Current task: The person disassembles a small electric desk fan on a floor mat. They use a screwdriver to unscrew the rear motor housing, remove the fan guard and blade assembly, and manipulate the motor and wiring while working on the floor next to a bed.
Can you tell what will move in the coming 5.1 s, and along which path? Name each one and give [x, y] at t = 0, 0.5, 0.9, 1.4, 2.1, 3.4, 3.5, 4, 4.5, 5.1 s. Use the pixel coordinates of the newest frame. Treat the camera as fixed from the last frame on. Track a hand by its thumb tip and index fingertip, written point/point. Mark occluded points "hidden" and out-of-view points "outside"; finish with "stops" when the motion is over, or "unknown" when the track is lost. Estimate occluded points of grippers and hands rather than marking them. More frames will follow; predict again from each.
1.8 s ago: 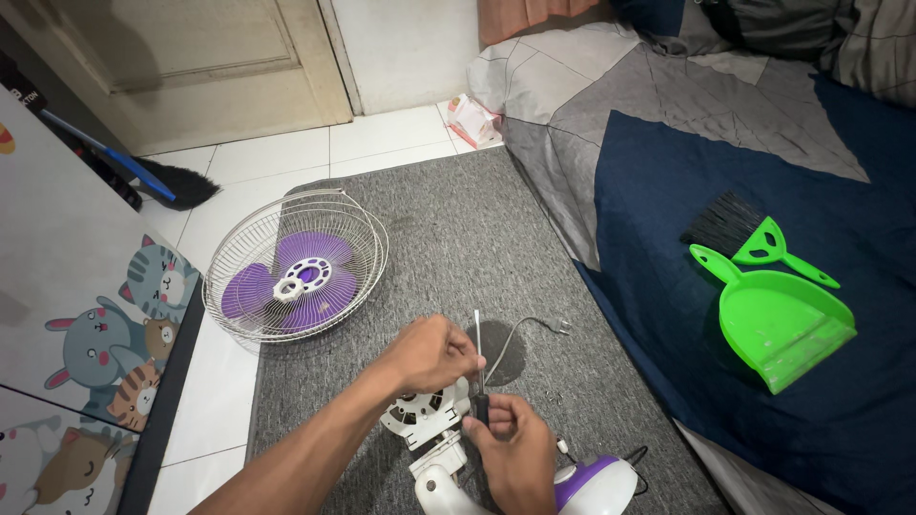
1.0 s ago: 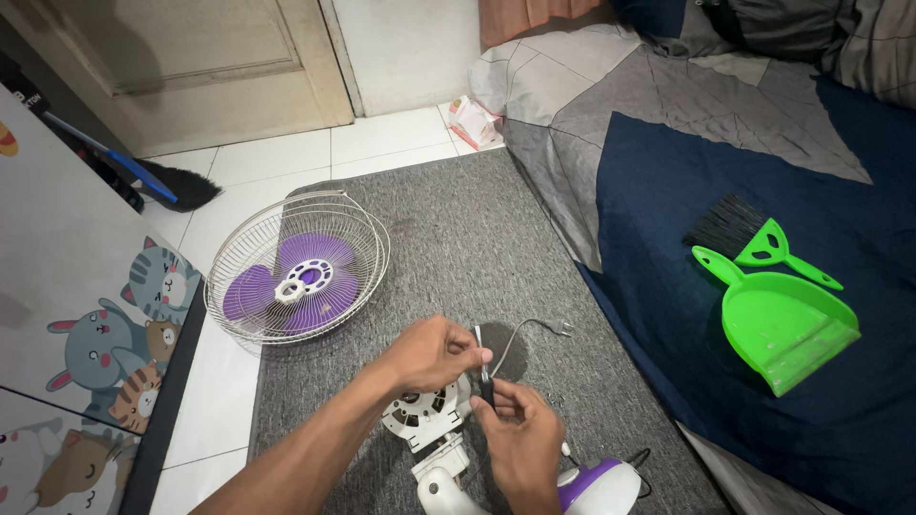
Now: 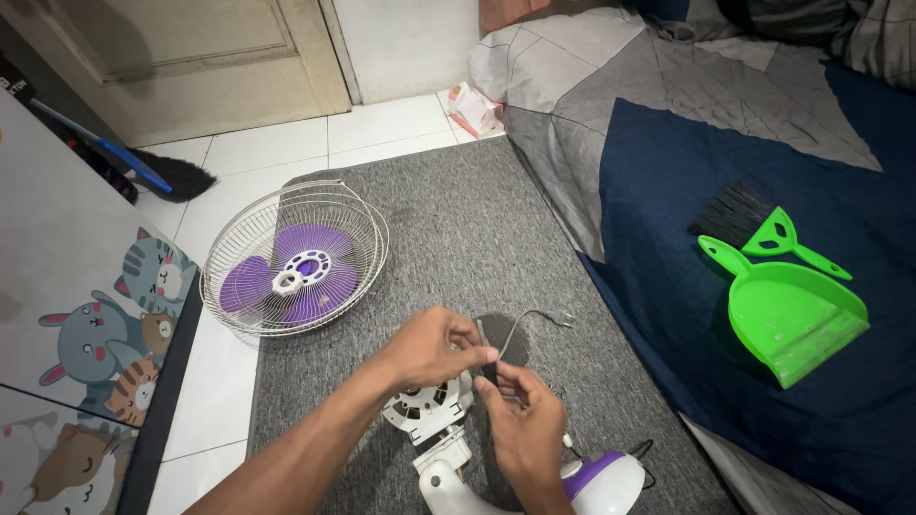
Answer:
black-handled screwdriver: [490, 370] [490, 359] [500, 389] [490, 382] [491, 379] [485, 360] [487, 360] [488, 371] [485, 375] [484, 366]
left hand: [497, 354]/[483, 357] [478, 339]/[480, 344] [444, 353]/[458, 353] [452, 351]/[461, 348] [455, 350]/[464, 347] [458, 346]/[468, 343] [459, 346]/[469, 343] [444, 349]/[456, 362] [449, 353]/[449, 357] [431, 348]/[456, 351]
right hand: [481, 386]/[490, 366] [484, 377]/[488, 349] [485, 383]/[488, 379] [477, 377]/[486, 381] [475, 371]/[484, 375] [484, 357]/[481, 367] [489, 354]/[483, 368] [492, 376]/[486, 380] [478, 378]/[477, 369] [479, 372]/[475, 364]

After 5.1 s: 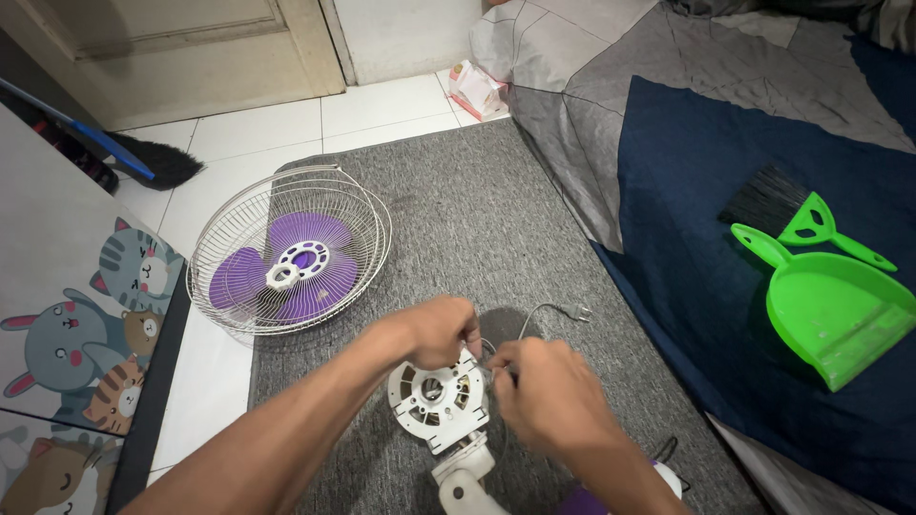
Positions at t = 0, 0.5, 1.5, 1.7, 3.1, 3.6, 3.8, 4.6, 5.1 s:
black-handled screwdriver: [504, 370] [498, 363] [496, 372] [495, 370] [497, 370] [495, 367] [492, 358] [516, 373] [533, 383]
left hand: [442, 349]/[468, 351] [449, 344]/[469, 347] [453, 342]/[471, 350] [449, 342]/[471, 349] [461, 344]/[477, 346] [460, 343]/[481, 347] [461, 338]/[481, 344] [472, 343]/[486, 344] [470, 340]/[485, 345]
right hand: [500, 378]/[493, 368] [497, 353]/[498, 366] [501, 381]/[507, 379] [500, 380]/[502, 371] [508, 388]/[516, 387] [512, 393]/[511, 384] [505, 388]/[506, 388] [515, 369]/[527, 376] [517, 383]/[524, 374]

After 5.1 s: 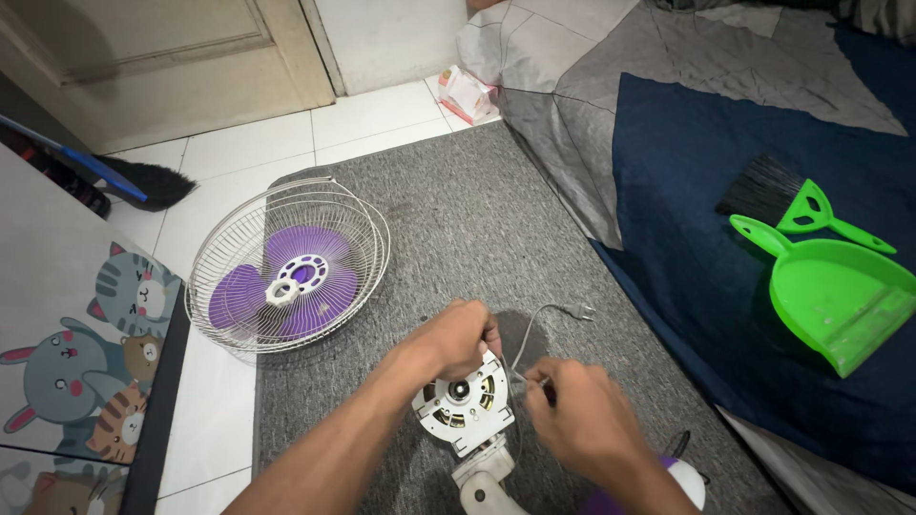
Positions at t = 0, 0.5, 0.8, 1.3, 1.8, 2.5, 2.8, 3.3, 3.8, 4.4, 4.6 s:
black-handled screwdriver: [542, 386] [519, 379] [507, 369] [500, 365] [515, 368] [505, 374] [506, 369] [549, 372] [522, 357] [521, 356] [513, 356]
left hand: [477, 346]/[491, 350] [478, 347]/[491, 351] [477, 346]/[490, 350] [477, 346]/[493, 349] [463, 359]/[489, 358] [482, 350]/[494, 353] [481, 346]/[494, 352] [482, 349]/[494, 352] [465, 356]/[480, 353] stops
right hand: [527, 388]/[533, 378] [518, 383]/[519, 375] [526, 415]/[520, 384] [516, 428]/[512, 411] [543, 369]/[542, 383] [511, 432]/[513, 403] [527, 405]/[526, 402] [541, 385]/[536, 375] [496, 364]/[499, 377] [496, 376]/[499, 374] [492, 375]/[502, 377]

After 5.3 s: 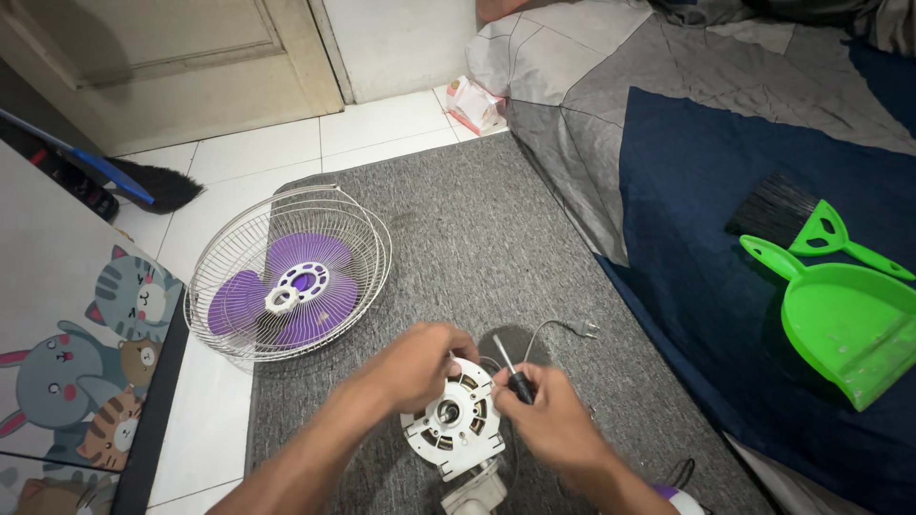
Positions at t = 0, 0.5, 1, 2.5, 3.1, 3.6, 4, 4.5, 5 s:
black-handled screwdriver: [520, 383] [524, 386] [538, 439] [534, 409] [545, 454] [530, 451] [526, 450] [549, 442] [557, 451]
white and purple fan body with motor: [457, 429] [459, 432] [461, 430] [473, 418] [481, 414] stops
left hand: [455, 366]/[472, 363] [441, 375]/[467, 366] [439, 372]/[467, 361] [507, 466]/[416, 358] [506, 457]/[435, 354] stops
right hand: [491, 390]/[491, 390] [500, 396]/[496, 391] [512, 442]/[507, 435] [516, 432]/[519, 436] [532, 451]/[539, 443] [535, 476]/[537, 454] [550, 494]/[536, 453] [547, 457]/[549, 464] [556, 454]/[547, 449]

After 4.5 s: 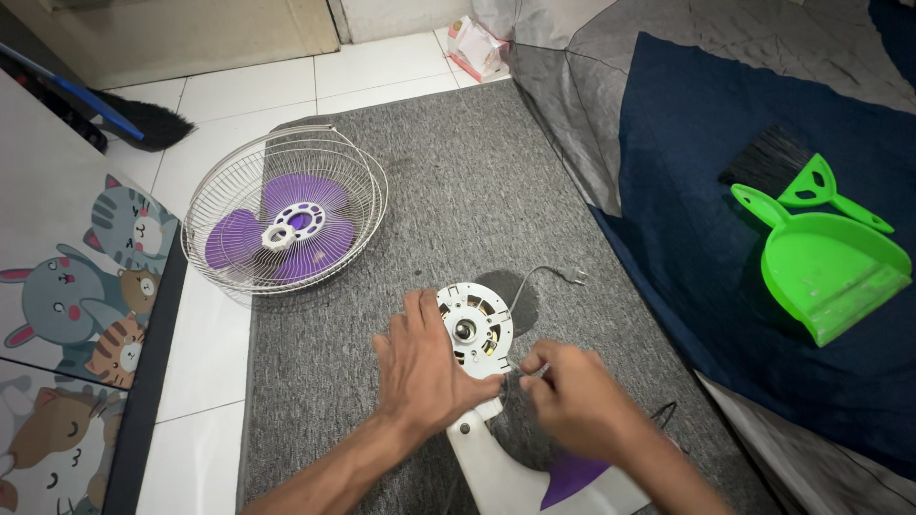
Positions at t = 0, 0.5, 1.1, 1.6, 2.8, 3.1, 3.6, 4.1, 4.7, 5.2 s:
black-handled screwdriver: [532, 372] [539, 380] [525, 379] [538, 371] [549, 341] [546, 341] [540, 348] stops
right hand: [530, 384]/[532, 391] [538, 382]/[530, 379] [522, 379]/[522, 380] [517, 377]/[519, 386] [514, 368]/[509, 368] [516, 369]/[510, 368] [508, 372]/[506, 373] stops

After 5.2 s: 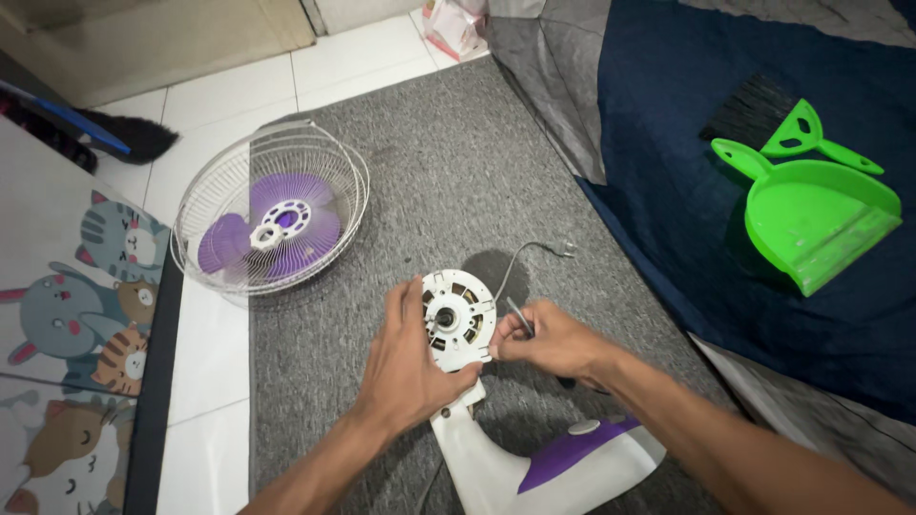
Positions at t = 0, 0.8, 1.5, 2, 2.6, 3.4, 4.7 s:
black-handled screwdriver: [528, 329] [531, 368] [454, 432] [458, 414] [455, 377] [450, 381] [463, 409]
left hand: [475, 366]/[412, 273] [488, 329]/[488, 327] [405, 341]/[402, 345] [428, 364]/[433, 362] [432, 363]/[441, 363] [434, 363]/[442, 375] [434, 365]/[440, 367]
right hand: [497, 354]/[495, 354] [517, 367]/[520, 375] [444, 426]/[447, 403] [448, 420]/[456, 395] [471, 421]/[463, 390] [437, 411]/[447, 382] [460, 413]/[465, 393]

